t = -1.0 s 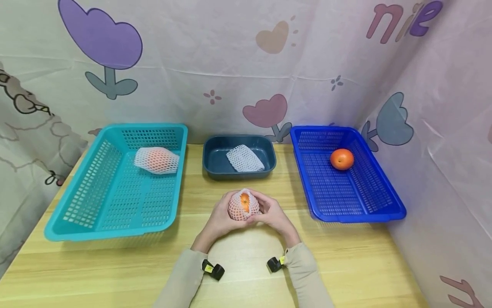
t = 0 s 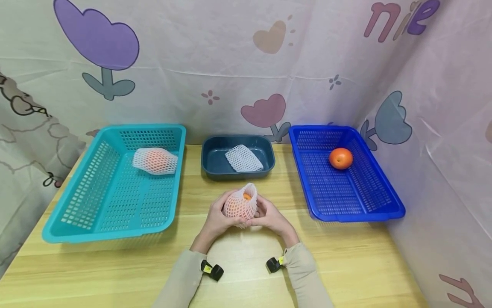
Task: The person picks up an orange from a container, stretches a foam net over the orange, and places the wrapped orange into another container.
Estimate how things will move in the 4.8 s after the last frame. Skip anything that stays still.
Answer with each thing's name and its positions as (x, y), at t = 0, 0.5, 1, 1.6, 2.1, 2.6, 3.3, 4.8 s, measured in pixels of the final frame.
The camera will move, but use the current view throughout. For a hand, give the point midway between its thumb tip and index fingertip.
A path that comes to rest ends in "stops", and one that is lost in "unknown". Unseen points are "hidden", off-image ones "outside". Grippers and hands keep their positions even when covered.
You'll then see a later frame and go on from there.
orange wrapped in white foam net: (241, 204) (245, 199) (247, 197) (247, 197) (248, 198) (248, 199) (248, 198) (243, 195)
right hand: (241, 208) (247, 198) (252, 195) (248, 198) (250, 195) (250, 195) (251, 194) (248, 199)

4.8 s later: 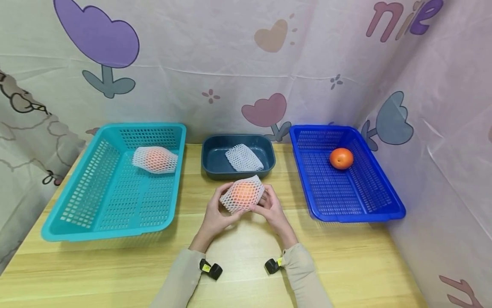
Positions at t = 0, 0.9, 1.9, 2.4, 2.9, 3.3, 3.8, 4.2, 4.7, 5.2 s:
orange wrapped in white foam net: (243, 194) (244, 194) (247, 194) (248, 195) (246, 195) (244, 192) (244, 183) (244, 177) (246, 175) (248, 174)
left hand: (232, 199) (234, 198) (233, 199) (235, 200) (234, 197) (233, 194) (233, 183) (232, 178) (234, 178) (235, 174)
right hand: (248, 198) (248, 201) (248, 197) (254, 191) (247, 197) (245, 191) (246, 180) (246, 176) (251, 170) (253, 172)

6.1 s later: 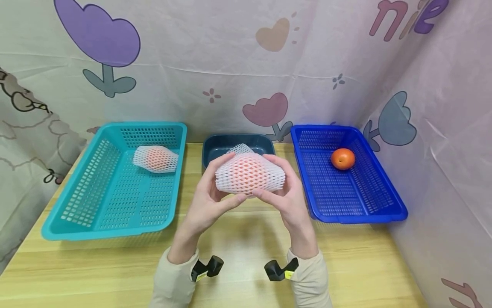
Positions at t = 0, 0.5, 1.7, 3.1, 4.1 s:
right hand: (254, 173) (256, 172) (255, 174) (256, 181) (257, 183)

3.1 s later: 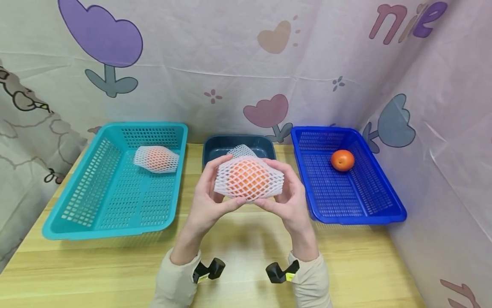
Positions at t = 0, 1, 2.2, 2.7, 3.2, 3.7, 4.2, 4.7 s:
left hand: (234, 177) (230, 182) (238, 185) stops

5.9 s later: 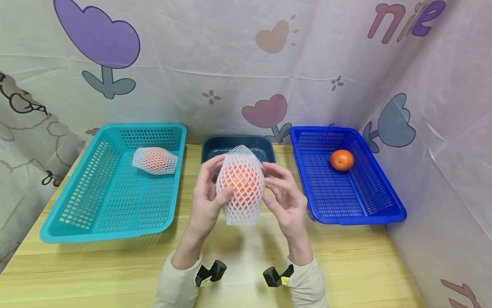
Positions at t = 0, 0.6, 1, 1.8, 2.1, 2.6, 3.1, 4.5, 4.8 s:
left hand: (225, 170) (222, 169) (222, 169) (236, 182) (234, 180) (232, 181) (232, 180) (241, 184) (240, 186)
right hand: (260, 189) (260, 185) (262, 178) (257, 179) (259, 177) (256, 180) (262, 174) (261, 179) (258, 181)

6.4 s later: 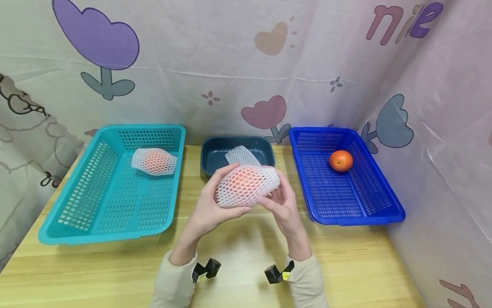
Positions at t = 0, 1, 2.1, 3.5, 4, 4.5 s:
orange wrapped in white foam net: (245, 186) (204, 189) (137, 178) (146, 180) (150, 178) (149, 177)
left hand: (239, 188) (197, 190) (123, 176) (136, 173) (138, 175) (132, 176)
right hand: (256, 183) (206, 183) (139, 172) (153, 168) (136, 176) unknown

